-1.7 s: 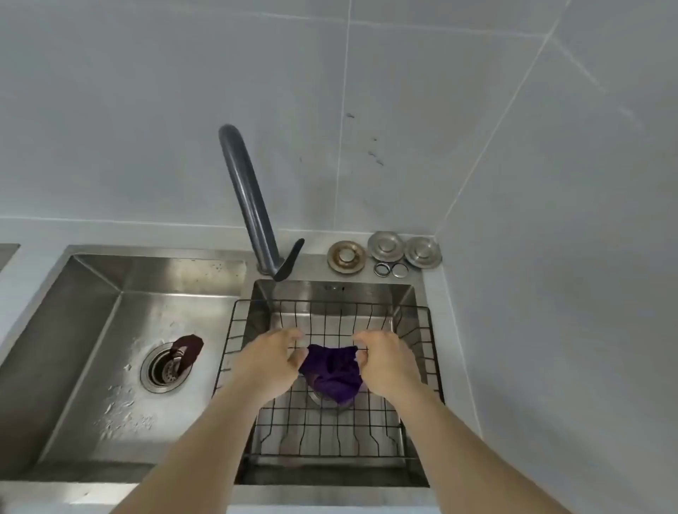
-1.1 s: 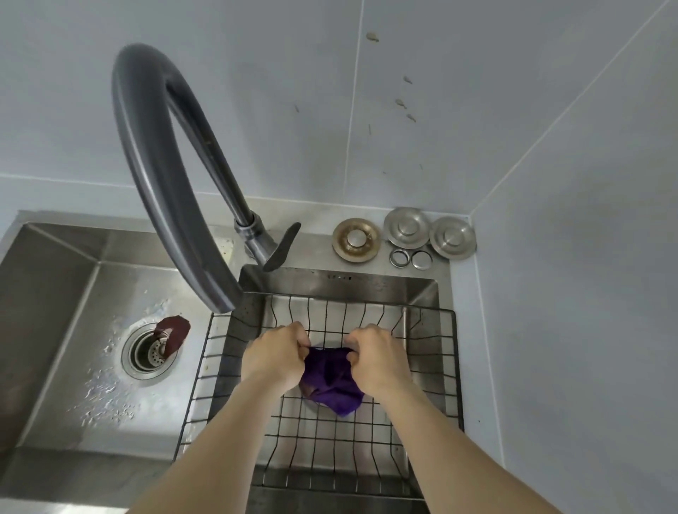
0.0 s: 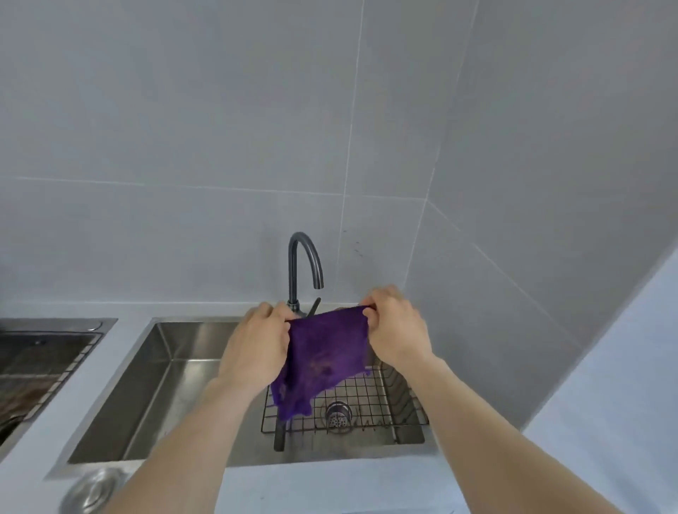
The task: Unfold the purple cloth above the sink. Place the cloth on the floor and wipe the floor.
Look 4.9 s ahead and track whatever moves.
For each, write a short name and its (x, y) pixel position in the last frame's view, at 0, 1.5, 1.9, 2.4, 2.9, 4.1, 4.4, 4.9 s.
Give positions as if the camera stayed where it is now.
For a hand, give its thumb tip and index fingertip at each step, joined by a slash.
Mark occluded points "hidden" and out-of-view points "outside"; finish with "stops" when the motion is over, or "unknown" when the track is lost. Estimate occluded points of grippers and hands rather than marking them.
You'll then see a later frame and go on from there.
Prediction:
purple cloth: (321, 355) outside outside outside outside outside outside outside
left hand: (283, 322)/(292, 318) outside outside outside outside outside stops
right hand: (370, 306)/(363, 307) outside outside outside outside outside outside outside

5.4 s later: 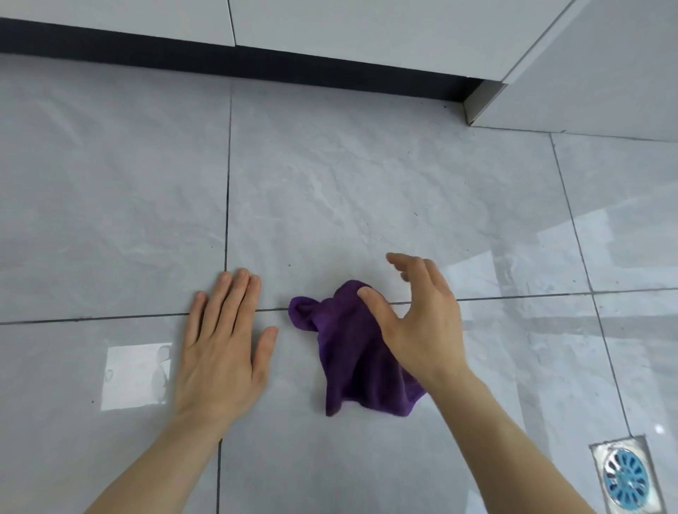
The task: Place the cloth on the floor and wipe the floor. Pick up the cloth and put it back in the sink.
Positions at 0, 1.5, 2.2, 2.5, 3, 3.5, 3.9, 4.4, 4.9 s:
purple cloth: (360, 348) (345, 373) (407, 296) (396, 296) (356, 302) (340, 388) (353, 403) (505, 386) hidden
left hand: (268, 327)/(249, 280) (274, 328)/(251, 279) (296, 326)/(275, 274) (275, 321)/(253, 267) (318, 326)/(322, 266) (292, 424)/(311, 377) (311, 418)/(323, 390) (370, 411)/(404, 352) unknown
right hand: (362, 289)/(386, 258) (304, 390)/(297, 348) (382, 298)/(389, 256) (388, 334)/(435, 304) (353, 340)/(374, 300) (366, 420)/(356, 380) (387, 417)/(385, 388) (565, 399)/(591, 351) unknown

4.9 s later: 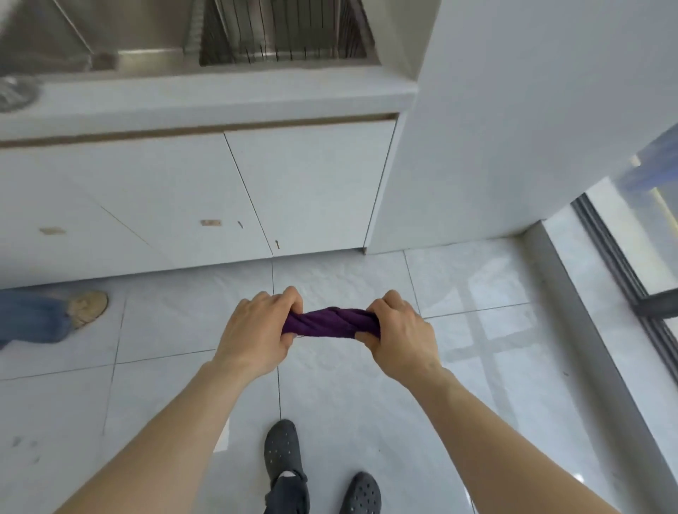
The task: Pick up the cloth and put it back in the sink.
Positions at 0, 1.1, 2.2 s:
purple cloth: (332, 323) outside outside
left hand: (292, 330)/(298, 314) outside outside
right hand: (358, 328)/(370, 313) outside outside

